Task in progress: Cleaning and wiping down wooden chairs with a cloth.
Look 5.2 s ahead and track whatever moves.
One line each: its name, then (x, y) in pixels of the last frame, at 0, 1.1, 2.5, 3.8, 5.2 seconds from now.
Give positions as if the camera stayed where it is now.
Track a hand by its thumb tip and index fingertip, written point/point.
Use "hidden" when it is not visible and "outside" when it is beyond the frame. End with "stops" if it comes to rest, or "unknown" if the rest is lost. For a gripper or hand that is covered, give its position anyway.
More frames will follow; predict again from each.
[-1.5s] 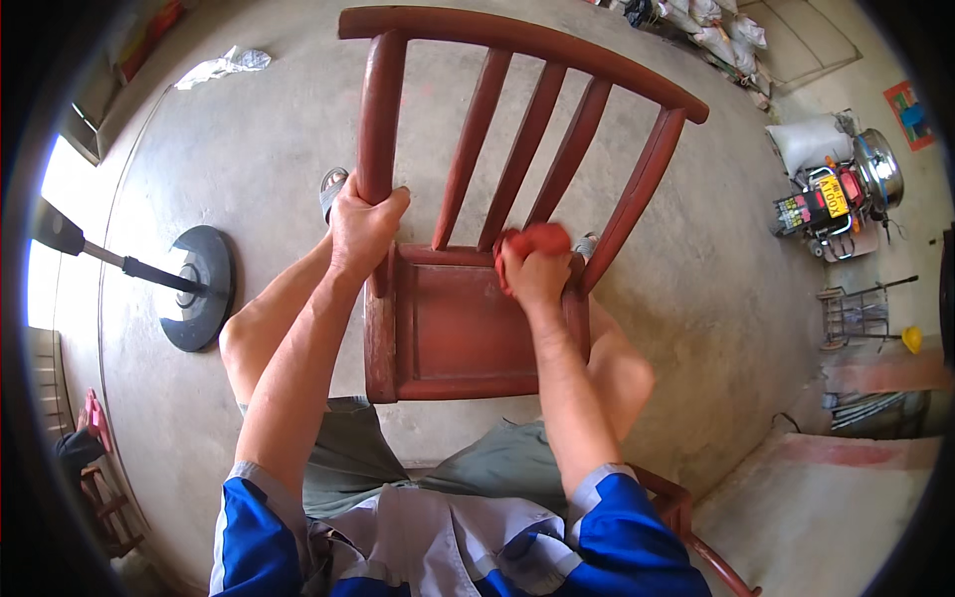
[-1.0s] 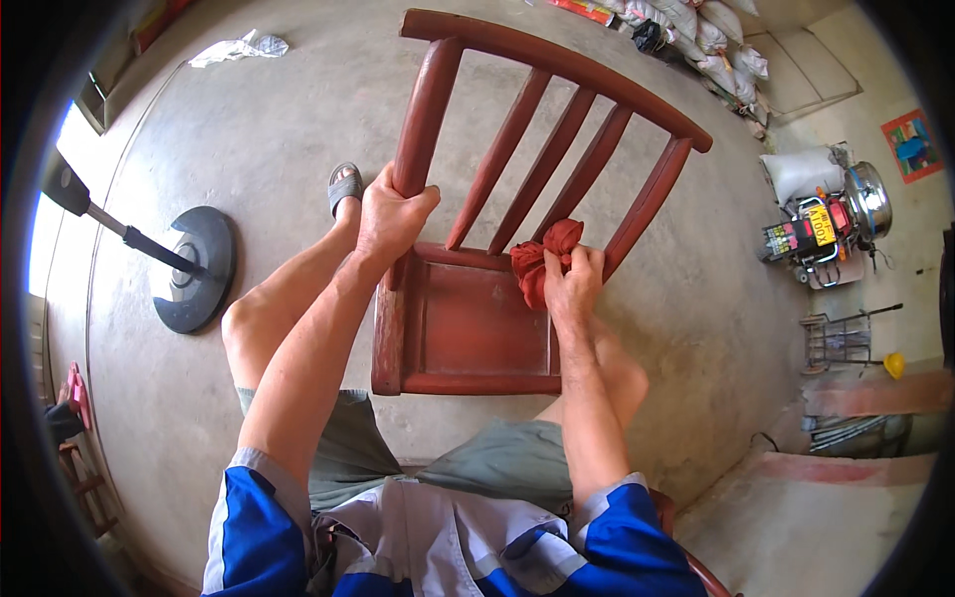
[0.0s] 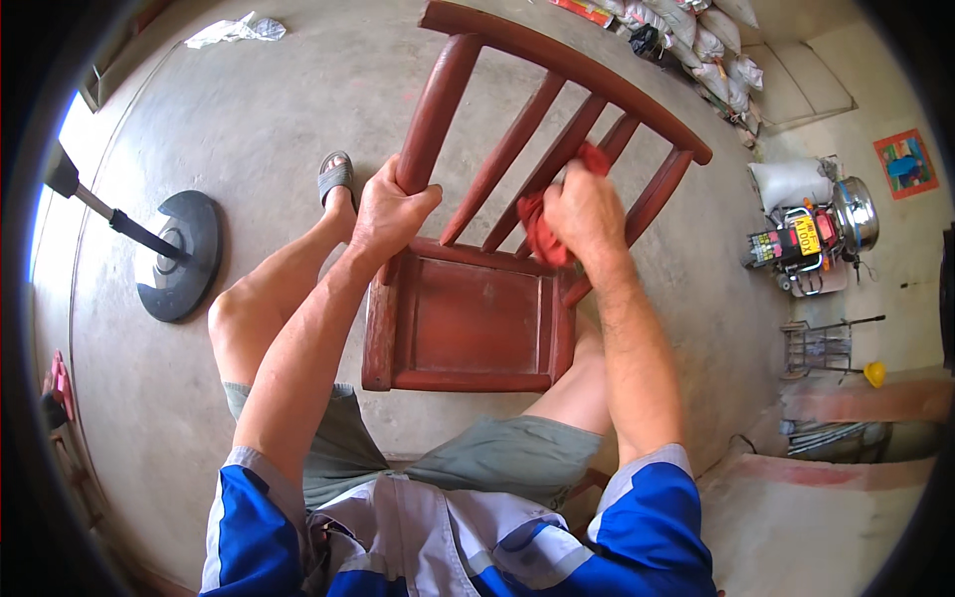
red-brown wooden chair: (482, 263) (483, 264) (461, 268) (493, 263) (493, 263)
red cloth: (549, 212) (611, 168) (506, 271) (460, 286) (492, 286)
left hand: (432, 191)/(421, 179) (436, 187)/(423, 178) (432, 190)/(415, 178) (542, 526)/(554, 512) (469, 285)/(468, 249)
right hand: (559, 187)/(566, 182) (669, 151)/(660, 138) (511, 254)/(531, 243) (443, 300)/(464, 278) (486, 313)/(506, 261)

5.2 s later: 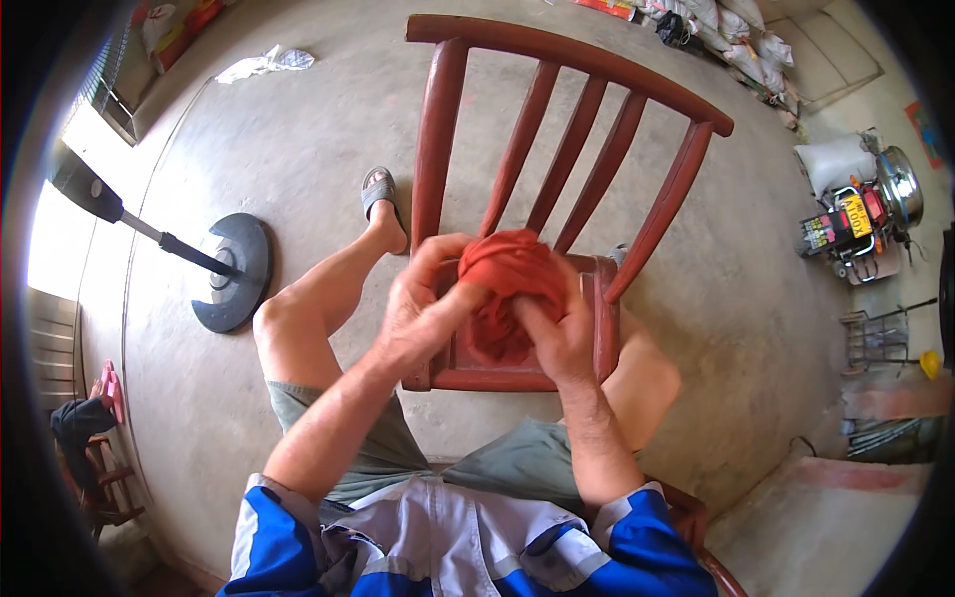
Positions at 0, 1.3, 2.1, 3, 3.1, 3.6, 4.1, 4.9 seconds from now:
red-brown wooden chair: (522, 224) (482, 272) (505, 267) (505, 263) (505, 261) (523, 263) (505, 260) (539, 269)
red cloth: (510, 281) (519, 253) (549, 226) (546, 59) (532, 89) (478, 250) (565, 76) (497, 234)
left hand: (483, 281)/(483, 246) (453, 207)/(438, 202) (455, 205)/(440, 202) (454, 207)/(440, 203) (456, 208)/(441, 203) (457, 211)/(444, 204) (457, 206)/(444, 201) (449, 206)/(435, 204)
right hand: (507, 309)/(527, 256) (514, 259)/(524, 232) (547, 213)/(563, 202) (528, 75)/(556, 48) (505, 116)/(524, 85) (475, 260)/(486, 243) (541, 84)/(561, 72) (489, 242)/(502, 212)

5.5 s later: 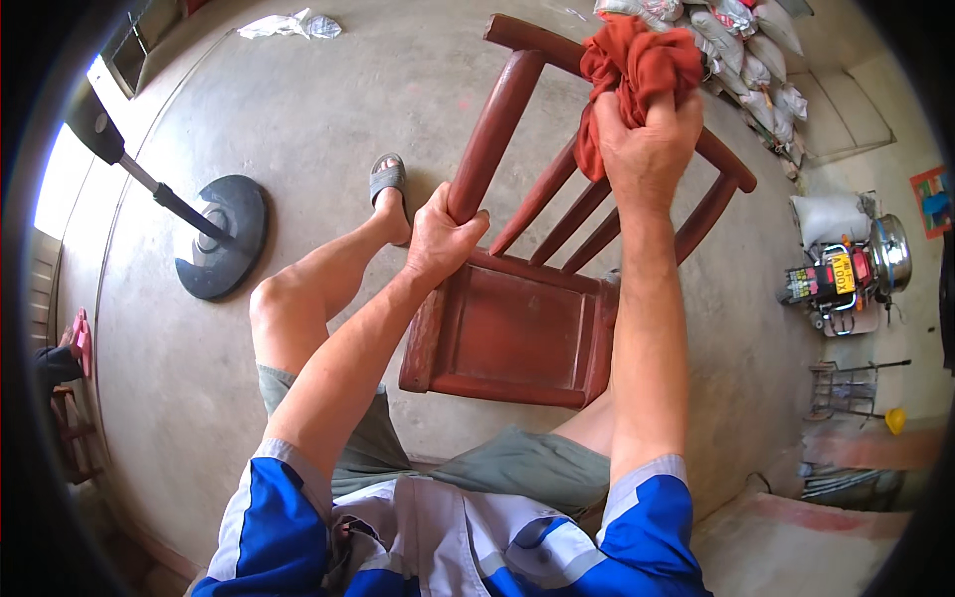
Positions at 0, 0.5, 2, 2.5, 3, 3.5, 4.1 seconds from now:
red cloth: (636, 75) (598, 135) (604, 122) (739, 234) (738, 204) (620, 325) (673, 222)
right hand: (615, 94)/(640, 63) (579, 143)/(604, 115) (620, 147)/(618, 132) (746, 232)/(755, 223) (707, 188)/(739, 193) (594, 332)/(619, 314) (666, 235)/(669, 216)

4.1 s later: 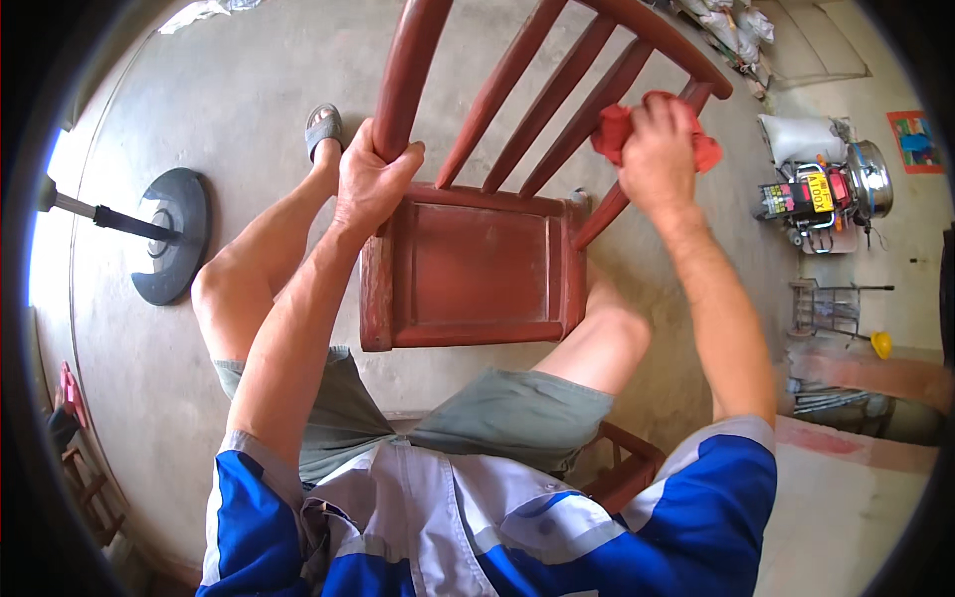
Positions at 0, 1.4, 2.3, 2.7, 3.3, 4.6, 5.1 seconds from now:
red-brown wooden chair: (483, 212) (461, 218) (467, 212) (455, 213) (413, 213) (449, 199) (449, 159)
red cloth: (639, 134) (512, 215) (520, 223) (466, 253) (383, 278) (558, 207) (495, 184)
left hand: (418, 148)/(403, 141) (421, 147)/(404, 143) (421, 188)/(406, 207) (378, 199)/(370, 221) (341, 216)/(335, 233) (456, 237)/(445, 245) (470, 109)/(465, 123)
right hand: (633, 148)/(634, 128) (505, 217)/(523, 214) (511, 239)/(526, 209) (455, 281)/(452, 248) (378, 304)/(378, 288) (550, 200)/(553, 192) (471, 213)/(501, 190)

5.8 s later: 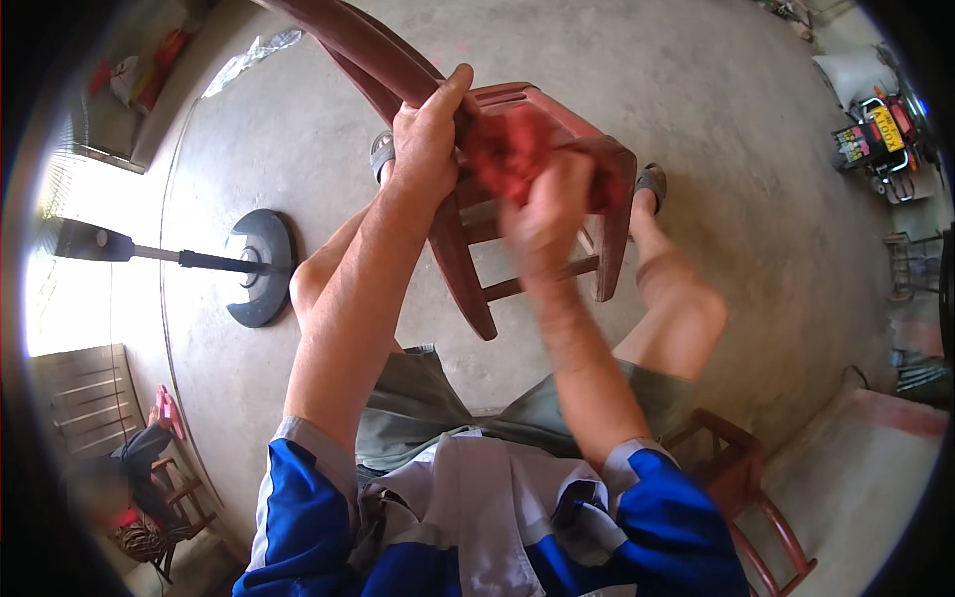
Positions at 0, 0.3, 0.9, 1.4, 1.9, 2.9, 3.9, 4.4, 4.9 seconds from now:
red-brown wooden chair: (470, 142) (499, 134) (489, 144) (510, 154) (502, 152) (502, 151) (503, 153) (497, 145) (504, 137)
red cloth: (525, 154) (470, 192) (573, 165) (502, 245) (586, 226) (590, 186) (495, 251) (508, 226) (459, 226)
left hand: (460, 66)/(465, 99) (467, 86)/(474, 119) (491, 101)/(495, 124) (505, 137)/(507, 154) (492, 114)/(497, 135) (492, 110)/(495, 133) (498, 111)/(499, 128) (492, 107)/(497, 121) (489, 135)/(500, 137)
right hand: (507, 174)/(531, 151) (444, 223)/(471, 191) (568, 157)/(591, 138) (476, 253)/(509, 213) (588, 210)/(608, 195) (576, 206)/(587, 176) (478, 274)/(507, 229) (490, 241)/(507, 200) (454, 233)/(473, 193)

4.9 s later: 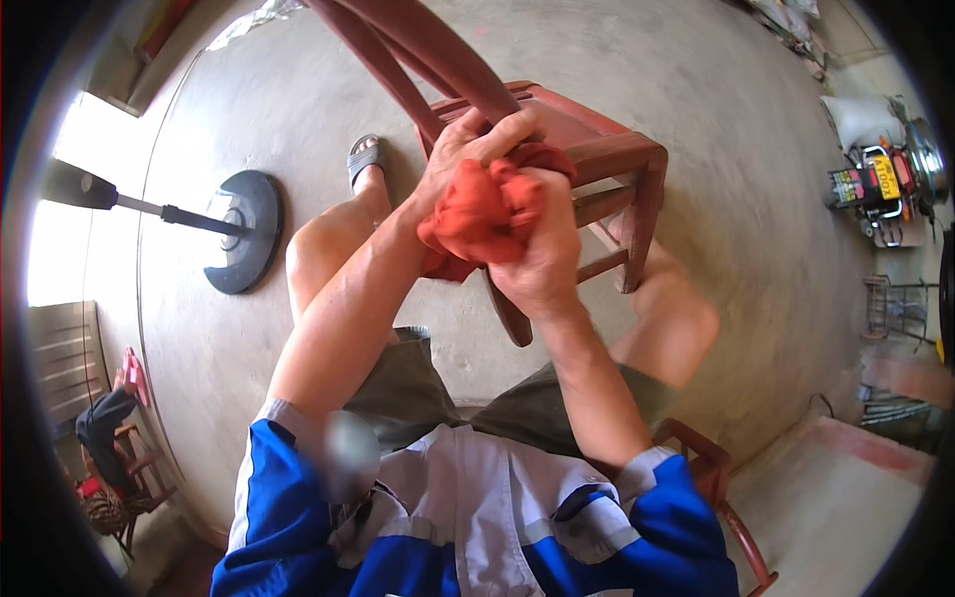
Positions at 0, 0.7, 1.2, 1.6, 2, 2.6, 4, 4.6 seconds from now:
red-brown wooden chair: (540, 127) (541, 150) (543, 125) (521, 148) (512, 125) (452, 135) (463, 139) (462, 131)
red cloth: (483, 212) (604, 170) (554, 185) (630, 139) (619, 158) (585, 128) (581, 161) (546, 224)
left hand: (527, 122)/(533, 127) (527, 118)/(538, 132) (526, 120)/(534, 128) (503, 121)/(495, 127) (499, 94)/(490, 97) (385, 119)/(394, 118) (428, 112)/(423, 114) (427, 92)/(433, 103)
right hand: (475, 218)/(506, 180) (583, 163)/(599, 166) (549, 180)/(588, 145) (638, 123)/(655, 124) (635, 146)/(644, 145) (615, 92)/(619, 101) (584, 137)/(613, 146) (543, 235)/(565, 233)

